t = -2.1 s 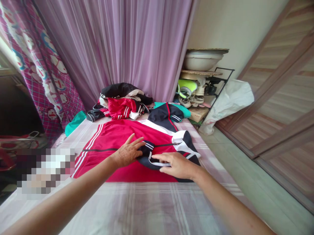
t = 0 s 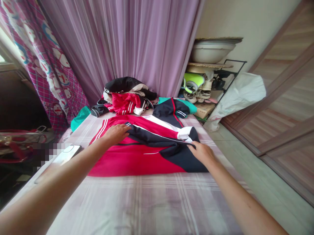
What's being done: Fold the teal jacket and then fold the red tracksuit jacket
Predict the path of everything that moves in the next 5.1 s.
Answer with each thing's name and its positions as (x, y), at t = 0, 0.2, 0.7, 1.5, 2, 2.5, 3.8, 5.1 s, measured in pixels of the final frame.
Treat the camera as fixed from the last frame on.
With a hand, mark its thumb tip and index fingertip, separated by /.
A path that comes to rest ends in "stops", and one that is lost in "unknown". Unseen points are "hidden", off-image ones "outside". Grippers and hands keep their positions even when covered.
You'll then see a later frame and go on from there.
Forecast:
left hand: (128, 132)/(131, 129) (137, 128)/(142, 125) (141, 90)/(142, 89) (103, 149)/(110, 143) (95, 159)/(107, 152) (118, 157)/(118, 147) (120, 156)/(120, 145) (107, 138)/(101, 130)
right hand: (189, 144)/(189, 144) (189, 146)/(190, 146) (192, 147)/(192, 146) (201, 160)/(195, 159) (203, 163)/(194, 159) (148, 149)/(148, 141) (150, 144)/(150, 135) (157, 150)/(158, 142)

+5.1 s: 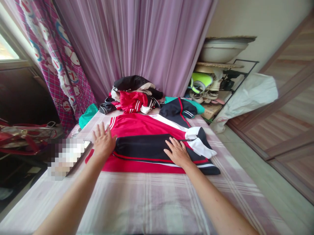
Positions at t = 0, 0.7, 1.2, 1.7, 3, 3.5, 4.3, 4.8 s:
red and black tracksuit jacket: (153, 142) (150, 141) (151, 143) (152, 143) (149, 142) (149, 140) (153, 151) (150, 153)
left hand: (117, 135)/(111, 127) (135, 147)/(133, 138) (134, 146)/(133, 139) (133, 146)/(133, 142) (121, 116)/(121, 115) (116, 118)/(117, 120) (109, 136)/(113, 139) (117, 127)/(118, 128)
right hand: (165, 149)/(165, 141) (158, 146)/(158, 138) (192, 157)/(187, 148) (178, 155)/(175, 148) (179, 105)/(182, 102) (190, 103)/(189, 104) (202, 134)/(202, 137) (181, 127)/(178, 128)

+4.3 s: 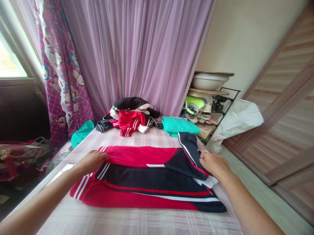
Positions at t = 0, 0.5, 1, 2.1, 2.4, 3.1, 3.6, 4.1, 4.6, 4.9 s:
left hand: (103, 159)/(107, 162) (112, 147)/(113, 148) (115, 142)/(112, 146) (147, 161)/(155, 151) (167, 158)/(177, 148) (173, 161)/(178, 157) (172, 160)/(174, 159) (131, 156)/(132, 155) (117, 154)/(118, 147) (112, 166)/(116, 159)
right hand: (201, 158)/(200, 161) (178, 148)/(176, 149) (182, 148)/(184, 148) (181, 187)/(178, 194) (196, 162)/(194, 164) (194, 171)/(191, 171) (196, 174)/(192, 171) (195, 173)/(190, 169) (177, 161)/(173, 160) (186, 157)/(182, 157)

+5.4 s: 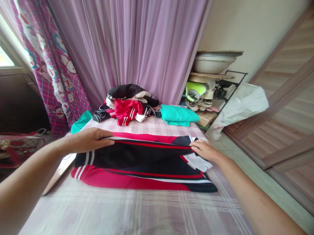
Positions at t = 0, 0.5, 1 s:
left hand: (113, 142)/(109, 145) (106, 136)/(100, 139) (125, 146)/(123, 138)
right hand: (192, 147)/(188, 147) (180, 143)/(183, 148) (169, 137)/(167, 135)

